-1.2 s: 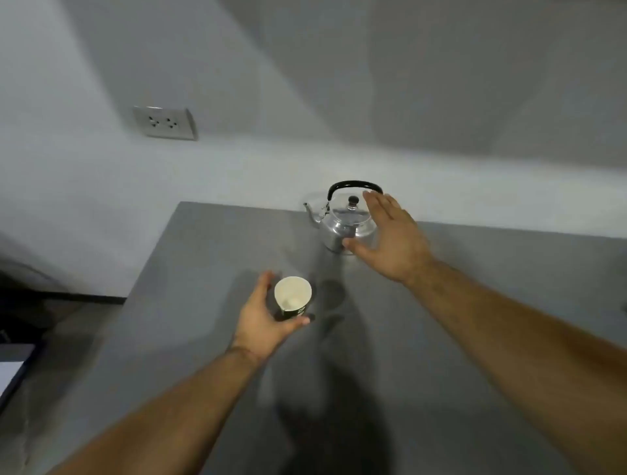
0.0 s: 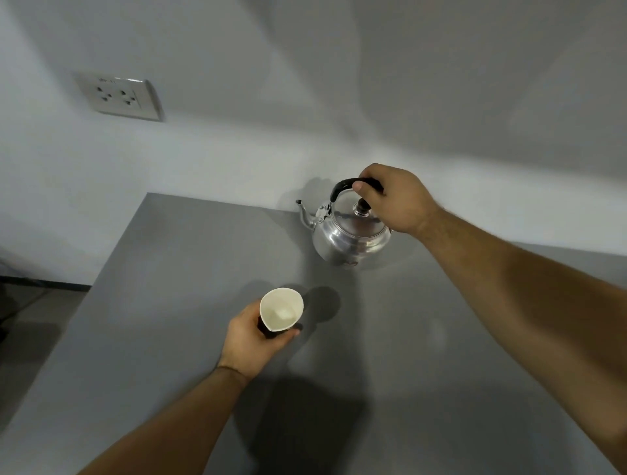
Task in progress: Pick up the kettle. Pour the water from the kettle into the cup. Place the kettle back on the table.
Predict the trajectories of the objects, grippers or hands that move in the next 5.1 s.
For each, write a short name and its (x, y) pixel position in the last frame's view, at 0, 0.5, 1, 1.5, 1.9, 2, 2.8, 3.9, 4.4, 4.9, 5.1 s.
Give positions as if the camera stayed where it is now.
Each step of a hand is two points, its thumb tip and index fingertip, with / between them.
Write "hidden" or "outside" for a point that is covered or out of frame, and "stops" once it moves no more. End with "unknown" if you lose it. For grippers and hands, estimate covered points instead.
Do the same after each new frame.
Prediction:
silver kettle with black handle: (350, 230) (370, 285) (370, 332) (374, 336) (377, 334) (379, 334) (379, 328) (376, 324) (364, 326) (348, 266) (346, 253)
right hand: (358, 182)/(359, 189) (377, 220)/(362, 210) (344, 269)/(336, 273) (310, 265)/(324, 282) (306, 258)/(322, 273) (306, 258)/(322, 273) (296, 261)/(322, 274) (296, 261)/(326, 274) (332, 268)/(326, 277) (355, 218)/(352, 226) (354, 208)/(351, 217)

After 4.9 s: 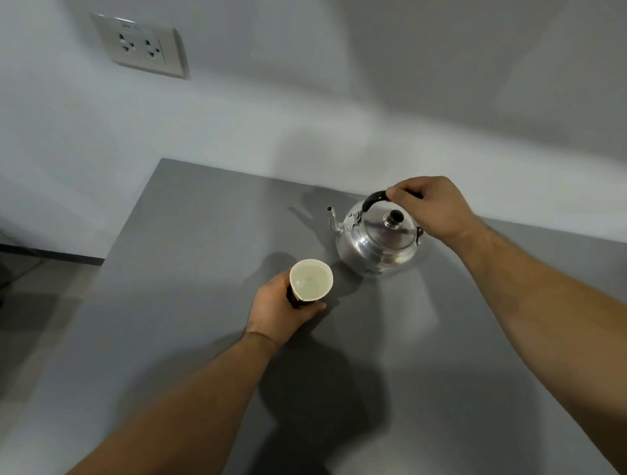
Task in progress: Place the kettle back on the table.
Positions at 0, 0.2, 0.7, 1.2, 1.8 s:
silver kettle with black handle: (378, 238) (374, 227) (373, 211) stops
left hand: (325, 307)/(309, 275) (322, 307)/(309, 277) (323, 307)/(309, 275) (325, 306)/(311, 275) (316, 317)/(307, 277)
right hand: (390, 189)/(385, 197) (386, 180)/(381, 190) (384, 162)/(378, 170) (382, 159)/(375, 164) (401, 168)/(404, 162)

